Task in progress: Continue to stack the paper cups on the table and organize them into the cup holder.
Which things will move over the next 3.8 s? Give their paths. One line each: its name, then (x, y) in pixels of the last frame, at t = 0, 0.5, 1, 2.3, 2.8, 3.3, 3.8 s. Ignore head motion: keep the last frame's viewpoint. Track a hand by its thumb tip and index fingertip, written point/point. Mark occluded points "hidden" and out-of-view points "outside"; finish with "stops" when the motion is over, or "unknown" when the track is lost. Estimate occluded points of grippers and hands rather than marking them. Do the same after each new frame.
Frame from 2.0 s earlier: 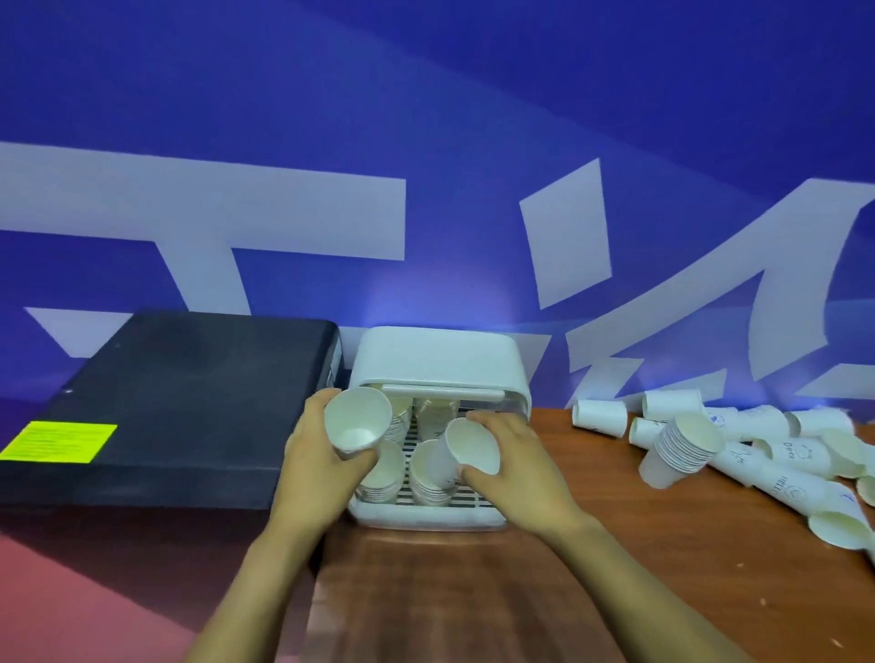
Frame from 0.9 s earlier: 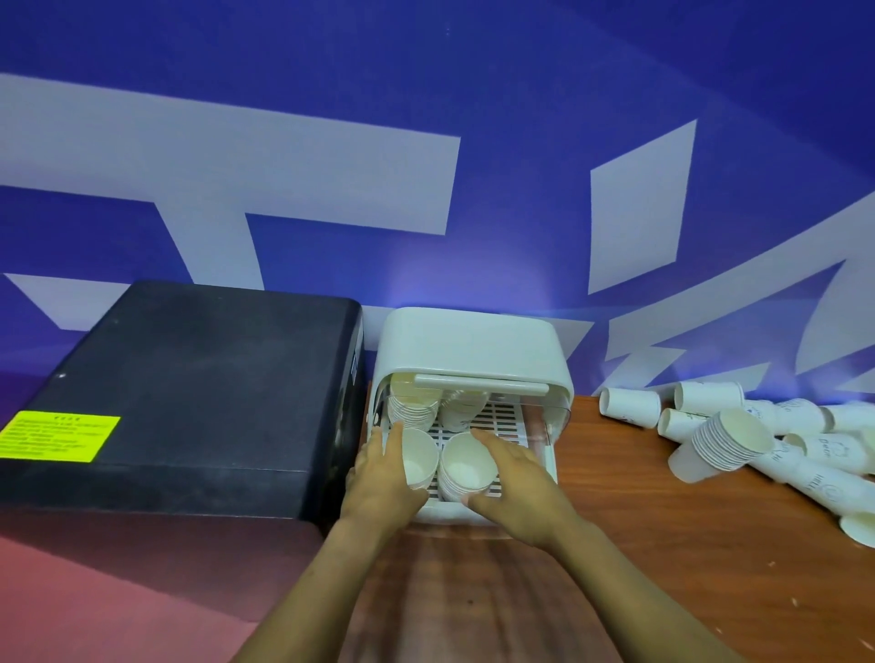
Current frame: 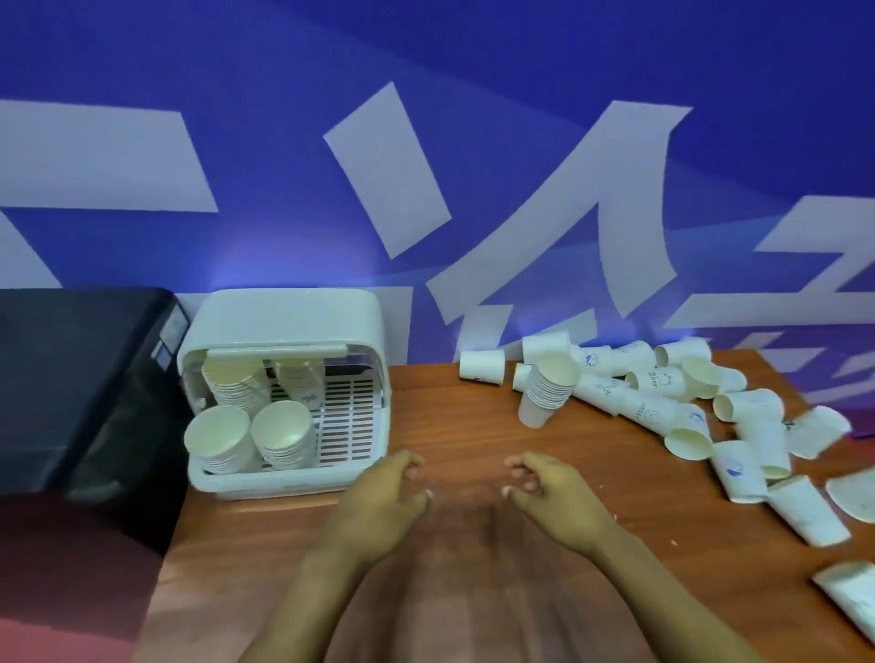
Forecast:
white paper cup: (599, 392) (599, 392) (599, 392) (630, 394) (587, 418) (405, 441) (233, 418)
white paper cup: (648, 410) (648, 410) (648, 410) (683, 385) (664, 416) (512, 430) (343, 425)
left hand: (430, 493)/(429, 461) (644, 484)/(628, 450) (655, 417)/(640, 387) (652, 409)/(617, 361) (631, 439)/(582, 397) (427, 469)/(398, 397) (250, 439)/(211, 377)
right hand: (503, 490)/(500, 465) (687, 467)/(675, 443) (707, 424)/(695, 398) (693, 398)/(692, 361) (659, 432)/(662, 383) (504, 456)/(511, 398) (313, 444)/(339, 382)

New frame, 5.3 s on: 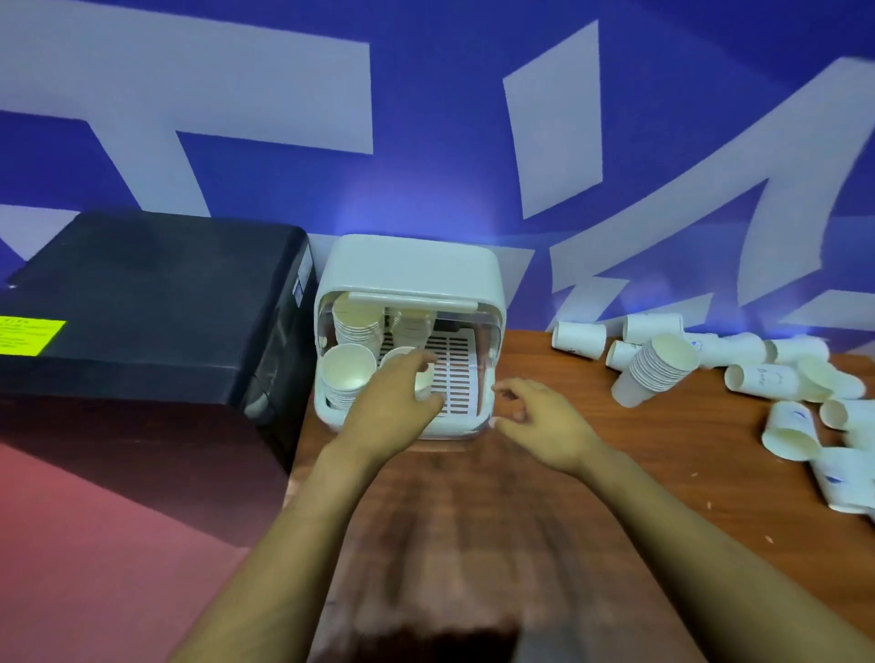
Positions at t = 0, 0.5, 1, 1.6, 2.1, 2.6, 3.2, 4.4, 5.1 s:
white paper cup: (580, 339) (580, 339) (580, 339) (593, 339) (588, 357) (621, 338) (492, 360) (356, 355) (356, 363)
white paper cup: (654, 328) (654, 328) (654, 328) (654, 331) (664, 326) (752, 337) (617, 391) (416, 361) (406, 371)
left hand: (440, 395)/(437, 357) (591, 428)/(586, 394) (645, 381)/(631, 346) (594, 350)/(603, 314) (596, 359)/(593, 328) (645, 359)/(619, 316) (523, 387)/(488, 328) (372, 372)/(344, 324) (393, 393)/(381, 331)
right hand: (490, 419)/(490, 383) (643, 430)/(635, 410) (725, 365)/(714, 343) (676, 349)/(673, 309) (680, 342)/(682, 304) (759, 348)/(768, 307) (617, 393)/(634, 336) (401, 374)/(412, 324) (454, 415)/(457, 368)

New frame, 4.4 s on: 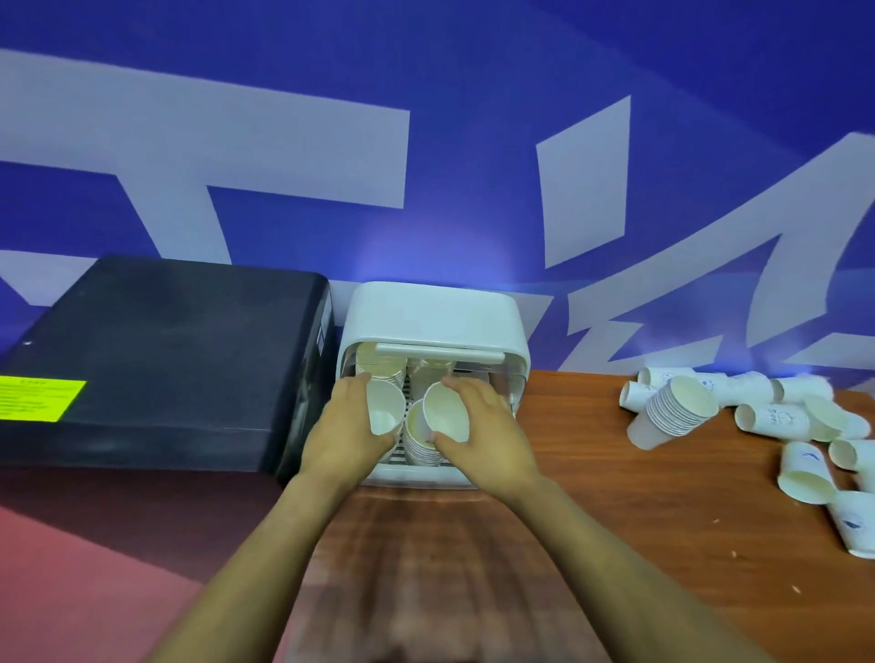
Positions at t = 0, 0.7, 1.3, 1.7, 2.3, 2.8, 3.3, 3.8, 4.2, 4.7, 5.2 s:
white paper cup with blue logo: (805, 472) (805, 472) (805, 472) (805, 472) (805, 472) (822, 468) (823, 471) (786, 483) (682, 480) (595, 484) (395, 420)
white paper cup with blue logo: (856, 522) (856, 522) (856, 522) (856, 522) (856, 522) (866, 523) outside (865, 491) (759, 486) (650, 476) (490, 418)
left hand: (402, 427)/(371, 376) (425, 451)/(410, 385) (597, 488)/(588, 461) (773, 529)/(752, 505) (865, 526)/(820, 487) (846, 486)/(779, 455) (840, 481)/(791, 457) (807, 492)/(773, 437) (713, 493)/(676, 419) (632, 492)/(577, 422) (415, 438)/(386, 375)
right hand: (434, 430)/(442, 378) (487, 472)/(486, 421) (669, 497)/(660, 479) (827, 515)/(811, 499) outside (874, 518)/(872, 496) outside (868, 515)/(869, 453) (764, 515)/(763, 457) (655, 478)/(655, 449) (483, 442)/(494, 383)

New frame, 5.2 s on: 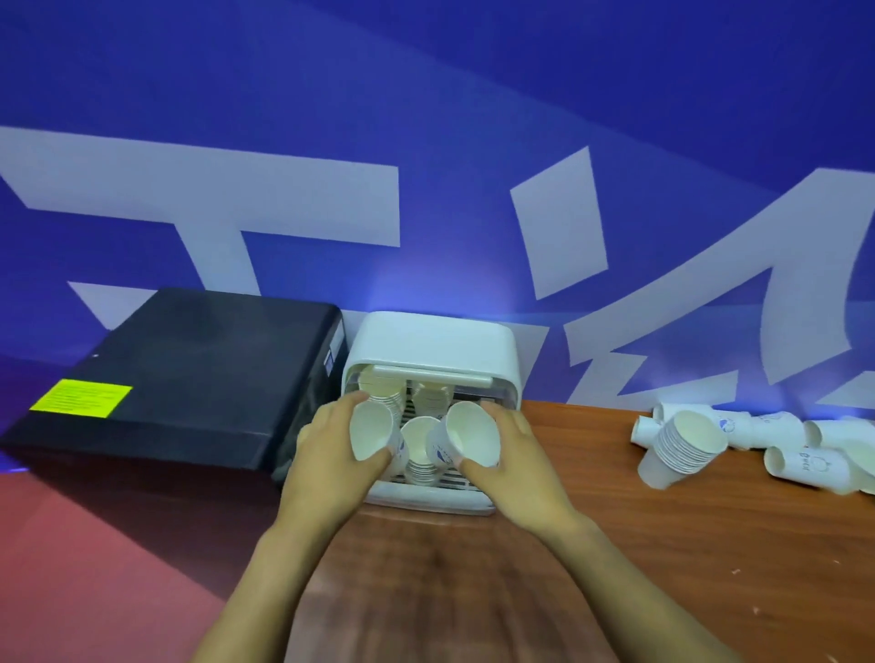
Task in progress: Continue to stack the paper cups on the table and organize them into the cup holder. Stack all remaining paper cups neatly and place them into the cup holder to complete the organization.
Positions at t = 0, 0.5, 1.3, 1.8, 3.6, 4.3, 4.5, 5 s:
white paper cup with blue logo: (465, 435) (427, 436) stops
white paper cup: outside outside outside outside outside outside outside (758, 594)
left hand: (389, 448)/(369, 389) (377, 432)/(366, 384) (425, 476)/(416, 420) (653, 572)/(634, 519) outside outside outside/(871, 585) (792, 623)/(731, 535)
right hand: (454, 456)/(470, 402) (410, 455)/(439, 394) (467, 505)/(476, 470) (698, 588)/(689, 563) outside outside outside (868, 606)/outside

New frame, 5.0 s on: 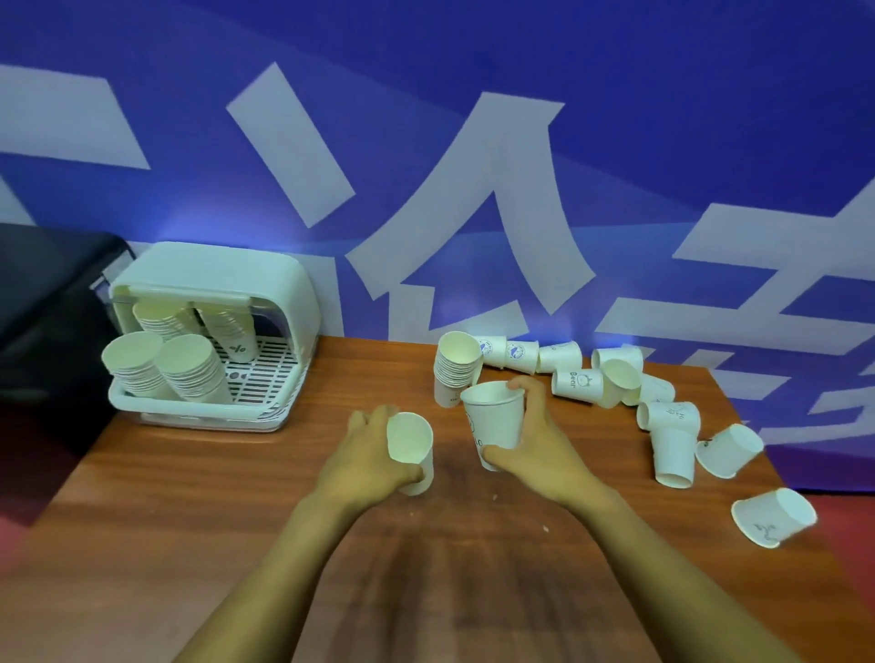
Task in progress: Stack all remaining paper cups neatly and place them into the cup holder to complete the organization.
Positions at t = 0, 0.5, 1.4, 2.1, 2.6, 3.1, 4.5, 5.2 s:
white paper cup: (410, 452) (306, 416) (80, 311) (135, 350) stops
white paper cup with HELLO print: (494, 422) (395, 393) (143, 310) (177, 352) stops
white paper cup: (772, 517) (772, 517) (772, 517) (772, 517) (772, 517) (772, 517) (772, 517) (729, 512)
left hand: (422, 469)/(401, 410) (333, 429)/(303, 393) (111, 334)/(94, 286) (149, 368)/(136, 321) (156, 342)/(171, 311) (373, 421)/(384, 396) (703, 480)/(684, 461) (704, 464)/(672, 426)
right hand: (479, 450)/(503, 384) (371, 414)/(414, 340) (136, 343)/(186, 297) (155, 386)/(209, 332) (216, 400)/(235, 381) (399, 434)/(405, 416) (769, 493)/(757, 472) (752, 523)/(726, 486)

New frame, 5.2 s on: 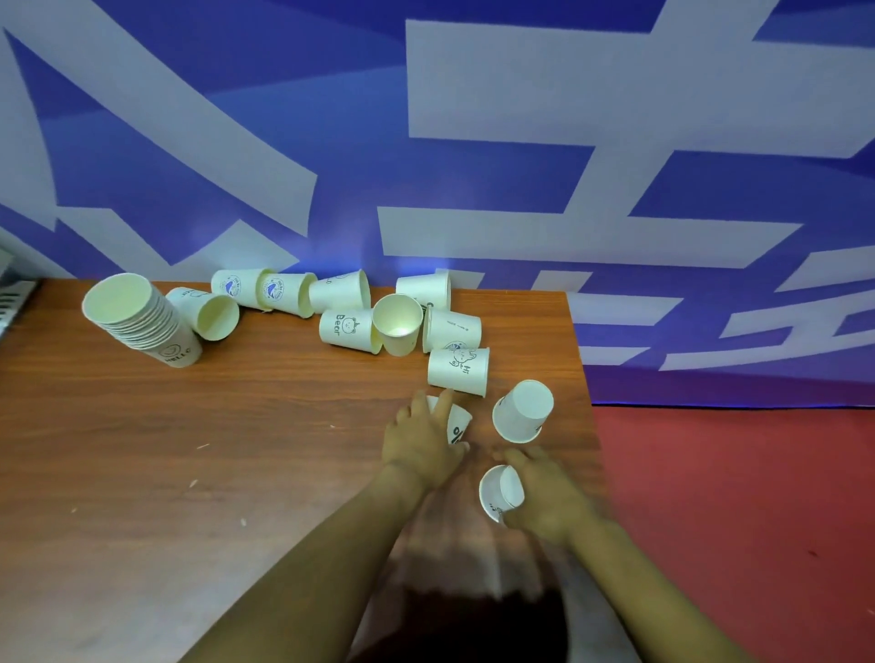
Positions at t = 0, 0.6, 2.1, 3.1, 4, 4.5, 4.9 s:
white paper cup: (450, 420) (372, 407) outside outside outside outside hidden
white paper cup: (502, 493) (456, 443) (9, 487) outside outside outside outside
left hand: (467, 440)/(446, 388) (387, 437)/(366, 354) outside outside outside outside outside
right hand: (503, 518)/(497, 464) (448, 459)/(479, 425) outside/(42, 419) outside outside outside outside

